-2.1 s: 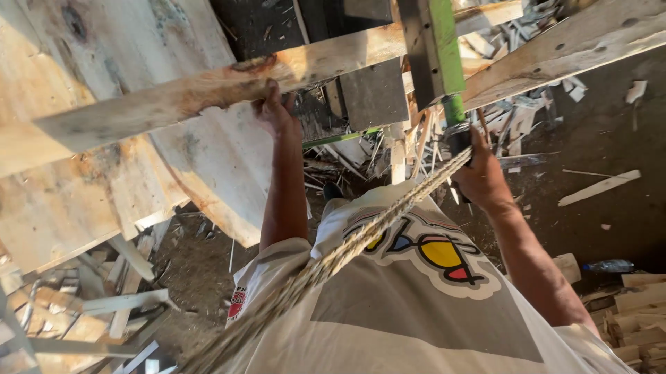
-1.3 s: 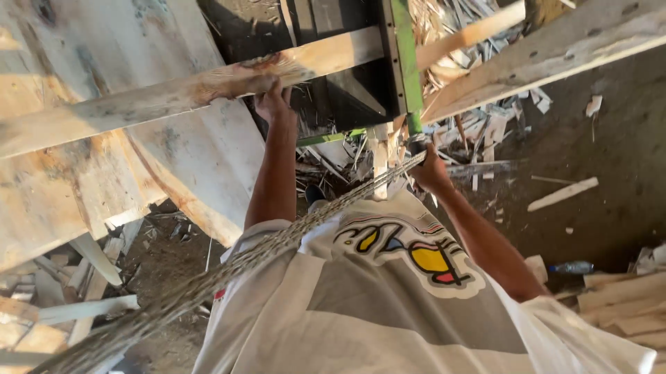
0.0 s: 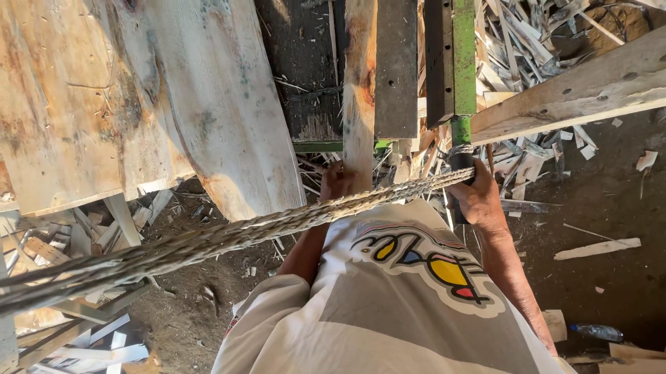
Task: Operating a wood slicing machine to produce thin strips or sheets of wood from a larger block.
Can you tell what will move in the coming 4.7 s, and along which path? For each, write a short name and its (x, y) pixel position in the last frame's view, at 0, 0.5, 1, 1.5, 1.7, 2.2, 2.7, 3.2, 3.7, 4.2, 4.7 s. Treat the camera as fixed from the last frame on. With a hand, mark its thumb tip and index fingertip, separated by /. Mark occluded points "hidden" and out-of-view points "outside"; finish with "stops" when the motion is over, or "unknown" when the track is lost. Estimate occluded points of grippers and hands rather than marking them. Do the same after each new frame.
narrow wood strip with dark knot: (360, 83) (358, 81) (319, 88) (328, 87) (323, 84) (302, 67) (303, 126) (263, 157) (199, 91) (208, 77) (223, 92)
green cutter blade lever with black handle: (459, 71) (461, 71) (458, 74) (428, 83) (395, 84) (375, 97) (375, 97) (375, 97) (396, 87) (418, 78) (437, 93)
left hand: (357, 172)/(352, 167) (350, 156)/(349, 152) (313, 154)/(341, 142) (339, 161)/(332, 146) (334, 159)/(327, 145) (289, 194)/(280, 170) (209, 255)/(209, 244) (242, 159)/(246, 153) (196, 93)/(184, 94) (195, 79)/(183, 82) (205, 95)/(204, 91)
right hand: (447, 181)/(453, 164) (447, 183)/(452, 165) (448, 185)/(452, 165) (448, 188)/(451, 171) (464, 183)/(449, 169) (365, 150)/(356, 143) (307, 132)/(307, 133) (310, 163)/(305, 163) (451, 186)/(448, 161) (459, 191)/(461, 160) (436, 199)/(451, 183)

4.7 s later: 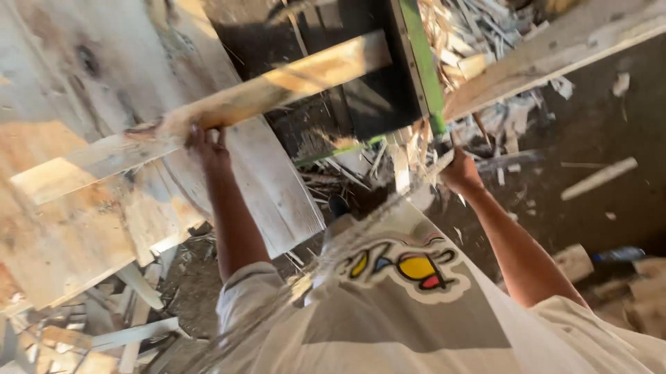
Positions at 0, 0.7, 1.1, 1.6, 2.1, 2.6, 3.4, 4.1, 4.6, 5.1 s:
narrow wood strip with dark knot: (198, 116) (208, 157) (238, 185) (195, 202) outside hidden hidden hidden hidden hidden
green cutter blade lever with black handle: (418, 62) (415, 28) stops
wide veneer sheet with knot and ragged edge: (166, 68) (166, 68) (166, 68) (166, 68) (166, 68) (166, 68) (209, 102) (216, 105) (216, 104) (239, 85)
left hand: (180, 123)/(177, 119) (191, 166)/(183, 163) (224, 176)/(217, 176) (218, 209)/(194, 210) outside (242, 239)/(244, 229) (264, 204)/(266, 206) (264, 203)/(262, 203) (269, 195)/(267, 197) (284, 196)/(285, 195)
right hand: (434, 167)/(444, 148) (423, 137)/(423, 127) (401, 176)/(414, 173) (377, 180)/(372, 175) (96, 287)/(93, 254) (249, 225)/(239, 213) (322, 187)/(321, 176) (324, 187)/(323, 173) (320, 189)/(324, 169) (346, 193)/(353, 176)

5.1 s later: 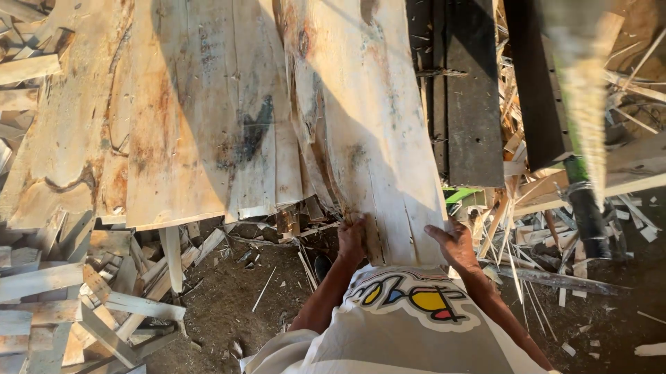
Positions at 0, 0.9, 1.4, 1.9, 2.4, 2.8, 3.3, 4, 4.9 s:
green cutter blade lever with black handle: (552, 104) (552, 104) (552, 104) (552, 104) (559, 98) (555, 100) (536, 108) (526, 115) (521, 125)
wide veneer sheet with knot and ragged edge: (369, 114) (429, 146) (465, 120) (468, 113) (458, 122) (455, 125) (451, 125) (448, 130) (450, 130)
left hand: (364, 217)/(364, 216) (390, 205)/(386, 204) (419, 208)/(415, 204) (423, 219)/(419, 210) (418, 220)/(416, 218) (427, 205)/(423, 206) (431, 202)/(426, 205) (431, 191)/(432, 193) (436, 190)/(437, 195)
right hand: (427, 230)/(434, 219) (456, 245)/(458, 233) (482, 243)/(481, 233) (500, 245)/(500, 237) (561, 226)/(539, 220) (538, 232)/(542, 202) (528, 241)/(533, 209) (531, 244)/(536, 212) (511, 246)/(522, 225)

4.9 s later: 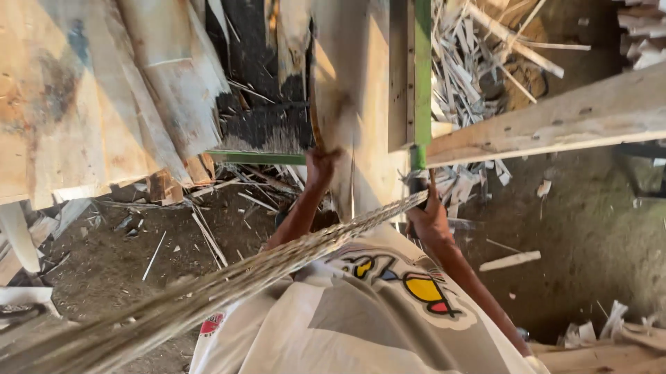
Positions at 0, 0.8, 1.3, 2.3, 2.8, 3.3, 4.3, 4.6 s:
green cutter blade lever with black handle: (419, 83) (458, 81) (485, 69) (429, 97) (458, 93) (459, 84) (467, 58) (467, 58)
wide veneer sheet with knot and ragged edge: (349, 83) (332, 25) outside (352, 68) (336, 71) (265, 62) (291, 37) (285, 49)
left hand: (340, 152)/(341, 157) (327, 111)/(317, 101) (302, 92)/(291, 100) (340, 100)/(323, 88) (314, 113)/(304, 104) (253, 173)/(223, 160) (325, 182)/(299, 148) (331, 180)/(308, 146)
right hand: (406, 214)/(419, 191) (400, 217)/(415, 193) (407, 219)/(426, 190) (399, 216)/(412, 196) (423, 213)/(431, 186) (427, 217)/(426, 191) (360, 156)/(364, 148) (362, 160)/(364, 154)

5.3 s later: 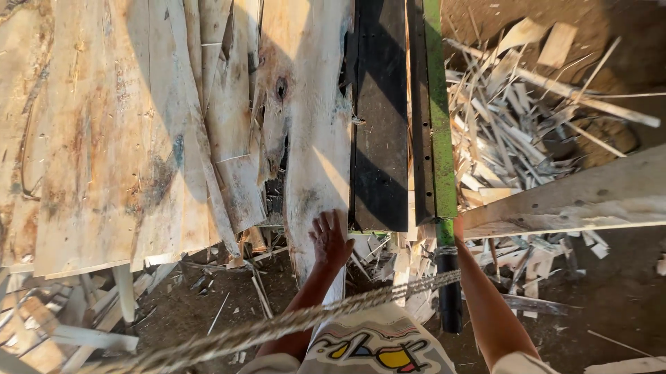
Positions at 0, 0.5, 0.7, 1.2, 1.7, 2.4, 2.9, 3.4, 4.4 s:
green cutter blade lever with black handle: (438, 125) (438, 125) (438, 125) (438, 125) (438, 125) (438, 125) (438, 125) (438, 125) (438, 138)
wide veneer sheet with knot and ragged edge: (314, 125) (309, 114) (308, 113) (311, 143) (311, 143) (330, 148) (360, 162) (367, 154) (371, 153)
pale straight-cut veneer strip: (412, 177) (504, 97) (507, 88) hidden hidden hidden hidden hidden hidden
long pale veneer piece: hidden hidden hidden (221, 117) (180, 150) stops
left hand: (353, 240)/(333, 209) (365, 225)/(342, 198) (365, 205)/(352, 184) (237, 191)/(239, 184) (277, 244)/(273, 237) (328, 214)/(337, 213) (364, 249)/(364, 241) (354, 234)/(358, 230) (366, 248)/(368, 246)
right hand: (433, 215)/(433, 205) (495, 210)/(497, 197) (501, 180)/(500, 165) (354, 208)/(340, 186) (468, 256)/(464, 259) (373, 243)/(372, 237) (404, 273)/(404, 256) (407, 272)/(408, 257) (435, 267)/(445, 238)

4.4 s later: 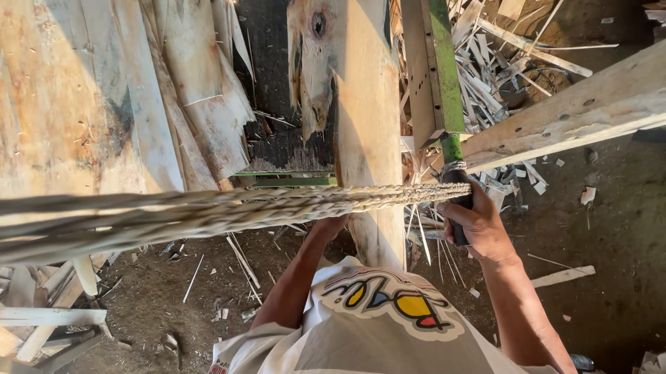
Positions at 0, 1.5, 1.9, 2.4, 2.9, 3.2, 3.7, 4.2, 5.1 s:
green cutter blade lever with black handle: (443, 78) (485, 68) (476, 79) (409, 91) (393, 90) (423, 94) (429, 100) (423, 83) (416, 119)
wide veneer sheet with knot and ragged edge: (364, 104) (344, 37) (360, 53) (358, 96) (350, 96) (366, 86) (365, 68) (365, 38) (374, 100)
left hand: (352, 208)/(353, 206) (328, 182)/(329, 179) (344, 188)/(340, 173) (357, 186)/(354, 180) (359, 173)/(353, 166) (360, 148)/(356, 140) (360, 136)/(348, 126) (355, 130)/(339, 118) (367, 135)/(354, 133)
right hand: (439, 204)/(444, 180) (416, 220)/(421, 189) (416, 227)/(422, 196) (401, 216)/(410, 201) (396, 209)/(407, 191) (413, 213)/(421, 194) (417, 219)/(429, 205) (415, 218)/(425, 200) (406, 222)/(417, 207)

